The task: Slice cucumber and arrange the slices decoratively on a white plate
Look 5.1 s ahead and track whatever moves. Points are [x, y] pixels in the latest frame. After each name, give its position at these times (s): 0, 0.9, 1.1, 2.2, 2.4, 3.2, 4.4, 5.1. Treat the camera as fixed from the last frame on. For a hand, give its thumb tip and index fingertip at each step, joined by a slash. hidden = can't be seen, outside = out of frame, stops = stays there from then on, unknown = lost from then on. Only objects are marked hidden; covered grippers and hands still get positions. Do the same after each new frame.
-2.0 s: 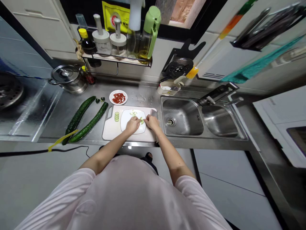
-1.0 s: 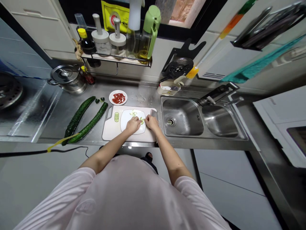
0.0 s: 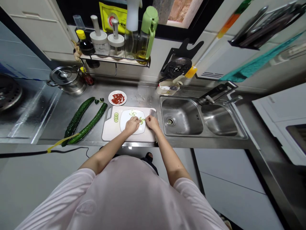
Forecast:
thin cucumber slice: [116, 120] [116, 120] [116, 120] [116, 120] [116, 120] [116, 119] [129, 121] [131, 122]
left hand: [138, 123]/[141, 121] [138, 123]/[142, 122] [138, 123]/[141, 121] [118, 128]/[120, 127] [114, 124]/[115, 122] [116, 121]/[116, 120] [130, 122]/[127, 118] [130, 118]/[131, 119]

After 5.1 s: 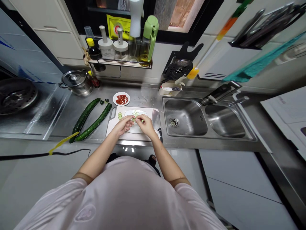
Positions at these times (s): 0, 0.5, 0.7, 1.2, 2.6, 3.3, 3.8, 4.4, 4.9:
thin cucumber slice: [134, 119] [136, 119] [136, 118] [136, 118] [136, 127] stops
left hand: [133, 116]/[134, 117] [136, 118]/[135, 115] [136, 119]/[134, 113] [137, 119]/[134, 112] [134, 127]/[136, 125] [135, 128]/[135, 126] [134, 128]/[135, 126] [134, 127]/[135, 126] [127, 122]/[128, 120]
right hand: [137, 119]/[135, 120] [138, 120]/[137, 121] [138, 120]/[137, 121] [138, 120]/[137, 121] [138, 129]/[138, 130] [137, 130]/[136, 130] stops

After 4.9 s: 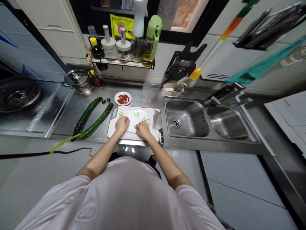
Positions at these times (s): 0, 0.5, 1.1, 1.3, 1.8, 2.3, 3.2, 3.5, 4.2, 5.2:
thin cucumber slice: [121, 116] [121, 117] [131, 118] [134, 118] [137, 119] [135, 121] [136, 122] [135, 122] [134, 123] [135, 126]
left hand: [128, 121]/[129, 120] [122, 118]/[120, 117] [130, 118]/[128, 116] [133, 119]/[132, 117] [133, 117]/[135, 123] [135, 118]/[137, 124] [136, 123]/[132, 120] [135, 123]/[132, 118] [135, 123]/[131, 118] [133, 127]/[133, 126]
right hand: [138, 129]/[136, 129] [140, 126]/[138, 125] [136, 119]/[134, 115] [134, 118]/[133, 119] [138, 117]/[138, 118] [137, 119]/[137, 121] [137, 121]/[137, 123] [137, 122]/[137, 123] [137, 122]/[137, 124] [138, 126]/[137, 126]

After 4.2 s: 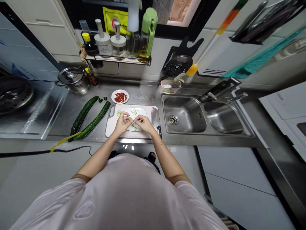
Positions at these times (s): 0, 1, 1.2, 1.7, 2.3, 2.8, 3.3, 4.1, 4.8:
left hand: [133, 121]/[129, 116] [131, 126]/[132, 124] [132, 126]/[132, 126] [131, 127]/[132, 126] [131, 130]/[135, 128] stops
right hand: [135, 120]/[135, 122] [136, 124]/[135, 124] [136, 125]/[135, 125] [136, 125]/[135, 125] [136, 125]/[136, 125] [136, 126]/[136, 126] [136, 127]/[136, 127] [136, 128]/[135, 127] [136, 129]/[135, 129]

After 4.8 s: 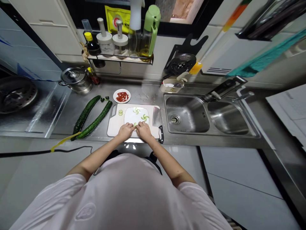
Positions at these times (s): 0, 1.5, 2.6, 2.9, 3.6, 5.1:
thin cucumber slice: [120, 114] [120, 114] [120, 114] [121, 113] [129, 116] [129, 115]
left hand: [133, 130]/[136, 128] [131, 127]/[135, 124] [120, 115]/[119, 113] [121, 114]/[120, 113] [127, 114]/[126, 113] [128, 114]/[129, 113]
right hand: [138, 129]/[137, 128] [140, 126]/[139, 124] [147, 127]/[144, 126] [146, 125]/[143, 124] [132, 115]/[130, 116] [132, 117]/[131, 118]

